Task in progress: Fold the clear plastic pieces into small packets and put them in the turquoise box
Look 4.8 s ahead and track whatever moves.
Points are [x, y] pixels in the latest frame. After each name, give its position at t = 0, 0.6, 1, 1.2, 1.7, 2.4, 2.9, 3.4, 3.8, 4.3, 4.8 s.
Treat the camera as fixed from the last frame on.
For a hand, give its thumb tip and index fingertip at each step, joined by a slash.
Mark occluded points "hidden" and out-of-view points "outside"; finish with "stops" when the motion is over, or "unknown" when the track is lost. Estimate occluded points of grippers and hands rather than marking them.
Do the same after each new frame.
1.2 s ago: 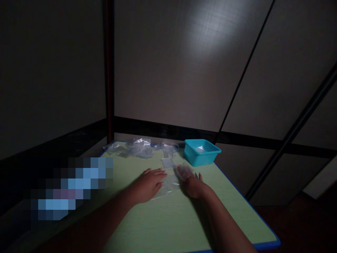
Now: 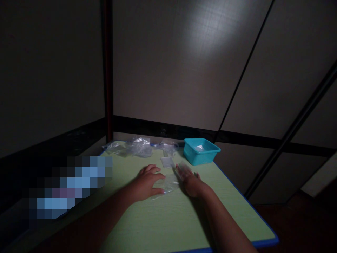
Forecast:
left hand: [163, 193]/[166, 178] [163, 194]/[167, 180] [163, 194]/[167, 179] [163, 194]/[167, 180] [163, 194]/[167, 180] [162, 194]/[167, 180] [163, 194]/[167, 180] [164, 191]/[167, 179] [163, 194]/[167, 181] [163, 189]/[166, 179] [161, 182]/[165, 175]
right hand: [186, 186]/[177, 165] [184, 186]/[177, 165] [185, 187]/[177, 165] [185, 186]/[177, 165] [184, 186]/[177, 165] [184, 185]/[176, 165] [184, 185]/[176, 165] [186, 185]/[177, 164] [181, 183]/[176, 164] [178, 178]/[176, 165] [183, 184]/[173, 166]

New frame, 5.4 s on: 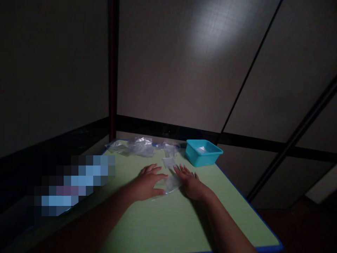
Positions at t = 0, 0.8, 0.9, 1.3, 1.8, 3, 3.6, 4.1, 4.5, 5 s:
left hand: [163, 194]/[168, 177] [161, 189]/[166, 177] [161, 191]/[166, 176] [160, 191]/[167, 175] [161, 182]/[164, 176] [154, 177]/[152, 178] [156, 180]/[159, 173] [156, 179]/[159, 178] stops
right hand: [186, 187]/[175, 167] [183, 188]/[174, 168] [180, 186]/[174, 169] [181, 172]/[180, 162] [201, 164]/[207, 151] [173, 182]/[166, 179] [173, 177]/[167, 174] [170, 179]/[168, 178] [169, 184]/[169, 178] [172, 181]/[168, 178]

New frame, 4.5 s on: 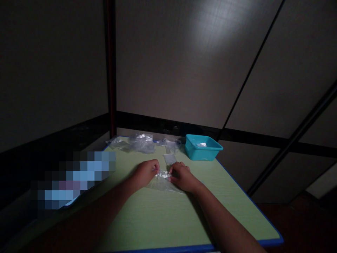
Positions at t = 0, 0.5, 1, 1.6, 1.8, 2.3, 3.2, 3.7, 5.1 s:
left hand: [157, 171]/[159, 171] [156, 173]/[159, 171] [155, 173]/[157, 173] [154, 172]/[153, 169] [153, 171]/[154, 168] [154, 169]/[157, 169] [151, 171]/[154, 173] [148, 170]/[153, 171] [167, 182]/[154, 167]
right hand: [170, 180]/[170, 174] [173, 177]/[169, 174] [175, 178]/[169, 175] [174, 177]/[169, 174] [176, 174]/[171, 171] [177, 177]/[171, 177] [174, 178]/[166, 168] [166, 186]/[162, 173] [169, 177]/[164, 166]

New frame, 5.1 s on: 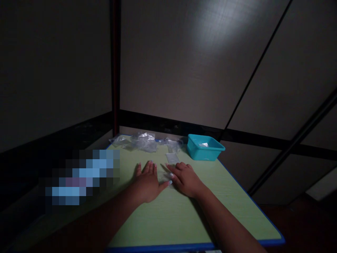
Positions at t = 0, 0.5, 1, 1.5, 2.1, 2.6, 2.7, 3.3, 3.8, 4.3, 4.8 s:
left hand: [170, 181]/[156, 166] [167, 174]/[168, 162] [157, 156]/[160, 153] [157, 153]/[159, 157] [171, 181]/[171, 168] [169, 182]/[168, 166] stops
right hand: [172, 176]/[167, 165] [172, 179]/[168, 166] [174, 174]/[168, 167] [175, 177]/[168, 171] [173, 184]/[164, 172] [174, 176]/[170, 164] [173, 177]/[170, 164] [175, 177]/[173, 164] [178, 172]/[176, 164] [177, 173]/[174, 162] [181, 173]/[179, 162]

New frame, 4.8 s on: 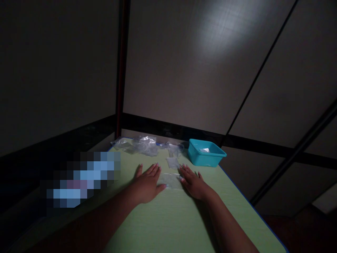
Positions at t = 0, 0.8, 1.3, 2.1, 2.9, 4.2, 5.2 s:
left hand: [166, 184]/[162, 169] [169, 187]/[168, 172] [169, 190]/[170, 176] unknown
right hand: [181, 179]/[179, 168] [188, 171]/[187, 169] [190, 175]/[193, 172] [189, 177]/[192, 172] [188, 177]/[190, 170] [184, 174]/[188, 174] [189, 178]/[190, 176]

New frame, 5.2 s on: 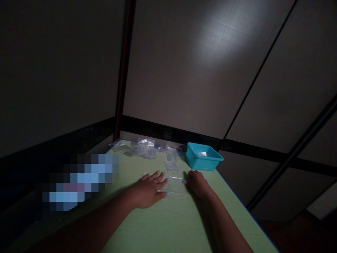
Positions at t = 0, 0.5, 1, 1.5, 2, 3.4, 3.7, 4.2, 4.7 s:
right hand: [187, 182]/[188, 180] [188, 182]/[190, 180] [188, 177]/[192, 184] [191, 182]/[193, 185] [191, 181]/[193, 185] [190, 172]/[190, 174] [190, 170]/[189, 172] [190, 169]/[180, 170] [183, 201]/[178, 171]

